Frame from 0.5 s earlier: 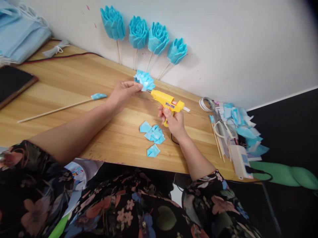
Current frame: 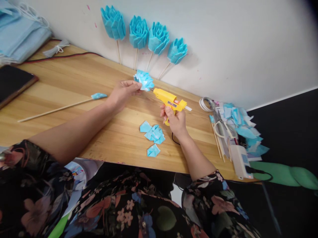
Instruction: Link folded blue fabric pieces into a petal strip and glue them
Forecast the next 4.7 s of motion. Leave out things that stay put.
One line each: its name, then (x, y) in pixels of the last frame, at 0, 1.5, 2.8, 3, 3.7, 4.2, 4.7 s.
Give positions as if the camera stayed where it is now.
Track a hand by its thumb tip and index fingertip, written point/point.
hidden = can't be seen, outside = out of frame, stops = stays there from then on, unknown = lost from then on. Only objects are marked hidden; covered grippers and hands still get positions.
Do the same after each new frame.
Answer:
yellow hot glue gun: (170, 101) (164, 107) (199, 117) stops
folded blue fabric piece: (145, 127) (145, 127) (145, 127) (145, 127) (144, 125) (156, 104) (153, 103)
left hand: (142, 83)/(142, 88) (144, 87)/(143, 91) (140, 84)/(140, 88) (139, 85)/(140, 89) (143, 84)/(142, 88) (142, 85)/(142, 89) (148, 89)/(148, 94)
right hand: (166, 106)/(160, 109) (157, 111)/(155, 112) (154, 121)/(150, 122) (146, 127)/(145, 126) (143, 121)/(140, 115) (160, 101)/(156, 99) (156, 102)/(159, 90)

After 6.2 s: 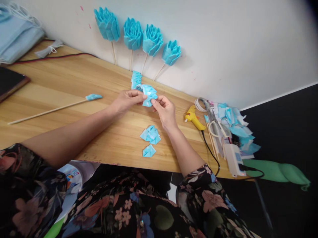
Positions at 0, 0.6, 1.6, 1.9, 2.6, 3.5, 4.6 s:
left hand: (147, 95)/(142, 100) (149, 101)/(143, 102) (147, 96)/(142, 104) (146, 90)/(145, 101) (150, 103)/(143, 106) (149, 103)/(142, 104) (151, 106)/(146, 107)
right hand: (151, 98)/(152, 101) (148, 99)/(152, 107) (152, 100)/(154, 110) (151, 101)/(154, 111) (149, 103)/(153, 110) (153, 102)/(153, 111) (149, 105)/(150, 109)

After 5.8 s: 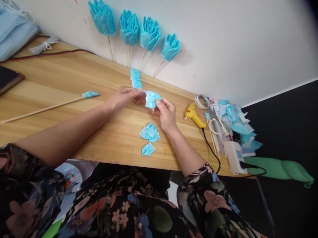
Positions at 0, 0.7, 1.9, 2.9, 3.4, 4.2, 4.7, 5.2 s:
blue fabric petal strip: (144, 92) (143, 98) (138, 91) (142, 91) stops
left hand: (143, 89)/(144, 99) (138, 87)/(147, 98) (128, 77)/(130, 76) (150, 99)/(145, 102) (150, 96)/(142, 104) (151, 101)/(144, 105) (149, 98)/(143, 102) (149, 96)/(143, 103)
right hand: (156, 98)/(154, 107) (153, 110)/(149, 115) (146, 104)/(146, 109) (153, 98)/(151, 104) (151, 100)/(149, 107) (151, 101)/(149, 107) (151, 100)/(150, 106) (152, 98)/(151, 105)

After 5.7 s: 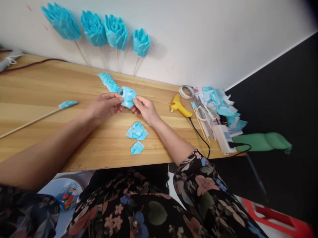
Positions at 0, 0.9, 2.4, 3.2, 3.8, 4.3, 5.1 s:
yellow hot glue gun: (179, 106) (178, 105) (147, 106) (147, 106) (150, 105) (148, 105) (168, 113)
blue fabric petal strip: (120, 91) (117, 87) (118, 88) (117, 88) (117, 87) (116, 87) (115, 85)
left hand: (126, 98)/(123, 102) (124, 93)/(119, 96) (126, 97)/(123, 100) (126, 96)/(122, 99) (123, 94)/(120, 98) (121, 95)/(118, 96) (119, 91)/(114, 93)
right hand: (131, 97)/(132, 105) (183, 112)/(180, 103) (148, 113)/(145, 118) (148, 113)/(146, 118) (151, 111)/(148, 115) (149, 113)/(149, 118) (163, 118)/(159, 113)

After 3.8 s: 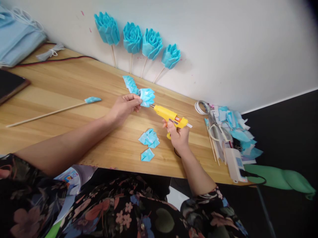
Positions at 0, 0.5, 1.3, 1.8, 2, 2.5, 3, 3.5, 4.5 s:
yellow hot glue gun: (170, 117) (170, 117) (190, 130) stops
small bunch of folded blue fabric pieces: (148, 137) (148, 137) (148, 137) (148, 137) (148, 138) (145, 122) (149, 119) stops
left hand: (144, 100)/(140, 103) (141, 100)/(139, 100) (141, 96)/(136, 97) (141, 97)/(136, 97) (142, 97)/(137, 98) (143, 98)/(139, 100) (145, 102)/(143, 104) (143, 99)/(140, 101) (143, 99)/(139, 101)
right hand: (167, 121)/(162, 124) (165, 123)/(163, 127) (176, 129)/(172, 123) (152, 136)/(152, 135) (152, 137)/(150, 134) (152, 122)/(150, 118) (157, 117)/(153, 113) (152, 141)/(152, 142) (148, 149)/(149, 152)

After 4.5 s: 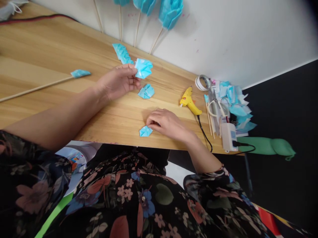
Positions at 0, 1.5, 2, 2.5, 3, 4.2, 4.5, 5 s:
blue fabric petal strip: (135, 64) (135, 63) (136, 62) (137, 65) (137, 65) (139, 71) stops
folded blue fabric piece: (146, 132) (153, 87) (147, 84) (146, 81) (146, 80) (148, 88) stops
left hand: (138, 70)/(134, 73) (140, 71)/(137, 74) (142, 71)/(139, 72) (143, 73)/(140, 74) (143, 74)/(141, 74) (148, 79)/(143, 86) (148, 79)/(145, 87) (149, 82)/(142, 89)
right hand: (147, 125)/(149, 128) (158, 84)/(155, 72) (151, 85)/(151, 75) (150, 83)/(149, 77) (150, 83)/(150, 79) (149, 82)/(148, 87) (149, 82)/(150, 89) (150, 84)/(151, 93)

